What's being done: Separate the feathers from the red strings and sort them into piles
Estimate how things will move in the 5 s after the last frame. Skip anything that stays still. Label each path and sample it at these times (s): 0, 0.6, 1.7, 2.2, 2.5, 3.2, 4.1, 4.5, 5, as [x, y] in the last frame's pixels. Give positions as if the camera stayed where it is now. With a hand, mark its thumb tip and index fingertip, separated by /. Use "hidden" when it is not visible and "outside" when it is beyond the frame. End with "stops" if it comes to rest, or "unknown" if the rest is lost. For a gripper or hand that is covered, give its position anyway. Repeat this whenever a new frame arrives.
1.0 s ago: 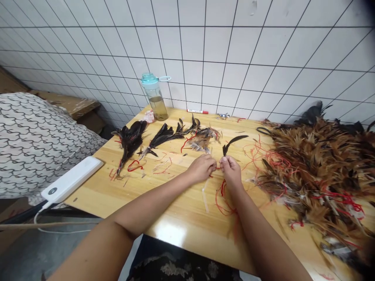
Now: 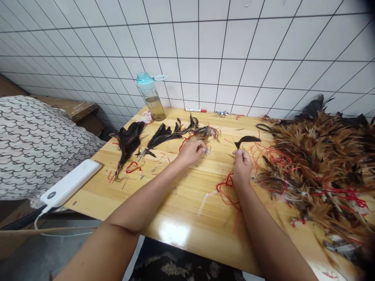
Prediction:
long curved black feather: [232, 144] [202, 149] [205, 148] [232, 138] [226, 138] [226, 149] stops
small bunch of brown feathers: hidden hidden hidden hidden hidden [206, 148] [214, 158] [216, 157] [222, 154]
left hand: [204, 150]/[206, 151] [214, 153]/[214, 154] [213, 156]/[213, 158] [201, 150]/[205, 147] [204, 153]/[206, 153] [206, 148]/[207, 148] [215, 157]/[214, 157] [213, 154]/[213, 152] [209, 157]/[211, 158]

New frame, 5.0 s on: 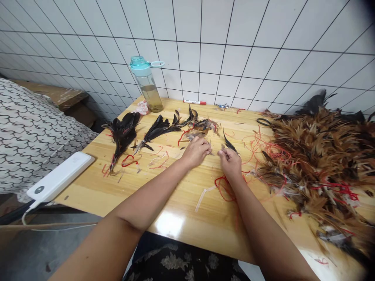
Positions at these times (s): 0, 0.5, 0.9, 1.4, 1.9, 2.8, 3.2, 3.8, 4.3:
left hand: [209, 151]/[211, 152] [214, 151]/[216, 152] [214, 149]/[214, 150] [215, 153]/[214, 153] [205, 143]/[208, 141] [212, 150]/[213, 152] [213, 150]/[213, 154] [208, 141]/[210, 140] [214, 149]/[214, 150]

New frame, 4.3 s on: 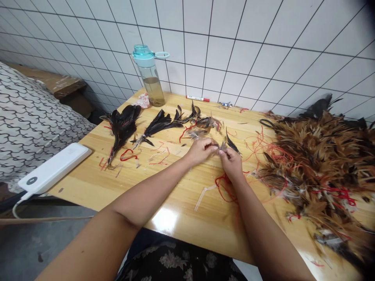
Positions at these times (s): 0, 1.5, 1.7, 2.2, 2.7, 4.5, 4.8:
small bunch of brown feathers: [223, 145] [222, 144] [222, 145] [223, 144] [224, 145] [231, 140] [229, 140]
left hand: [216, 148]/[216, 148] [198, 141]/[198, 141] [198, 137]/[199, 139] [209, 142]/[211, 139] [209, 142]/[208, 141] [218, 153]/[218, 153] [214, 149]/[216, 152]
right hand: [220, 151]/[218, 155] [219, 151]/[218, 156] [219, 152]/[217, 156] [220, 150]/[218, 155] [220, 150]/[218, 154] [226, 146]/[223, 151] [225, 149]/[224, 153]

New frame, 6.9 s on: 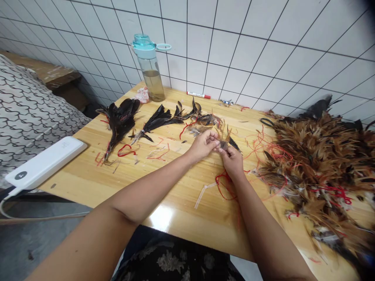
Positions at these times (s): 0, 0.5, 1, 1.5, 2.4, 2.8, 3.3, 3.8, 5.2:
left hand: [219, 142]/[216, 138] [221, 150]/[216, 153] [220, 148]/[213, 150] [192, 132]/[196, 131] [219, 147]/[218, 149] [197, 130]/[196, 132] [204, 138]/[203, 138] [218, 143]/[215, 144] [208, 140]/[213, 138]

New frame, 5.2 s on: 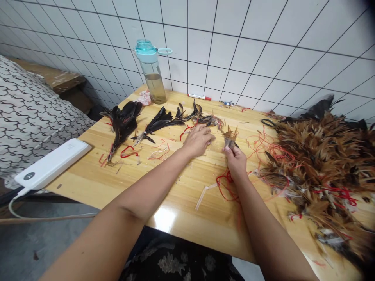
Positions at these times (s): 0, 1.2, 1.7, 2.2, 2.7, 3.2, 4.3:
left hand: [209, 141]/[214, 139] [217, 149]/[219, 152] [214, 150]/[220, 150] [216, 154]/[218, 160] [214, 147]/[214, 150] [209, 144]/[217, 143] [221, 147]/[220, 144]

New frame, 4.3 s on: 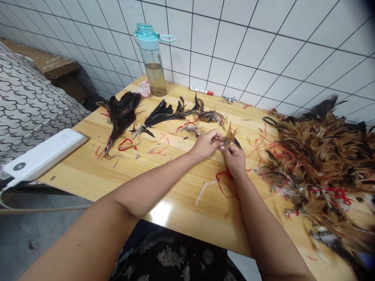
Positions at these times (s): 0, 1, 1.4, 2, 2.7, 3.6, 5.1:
small bunch of brown feathers: [229, 137] [229, 136] [231, 136] [224, 139] [228, 137] [223, 138] [212, 133]
left hand: [223, 144]/[222, 141] [181, 131]/[179, 130] [208, 130]/[203, 129] [220, 145]/[217, 145] [191, 128]/[193, 129] [221, 147]/[219, 144] [221, 142]/[216, 143]

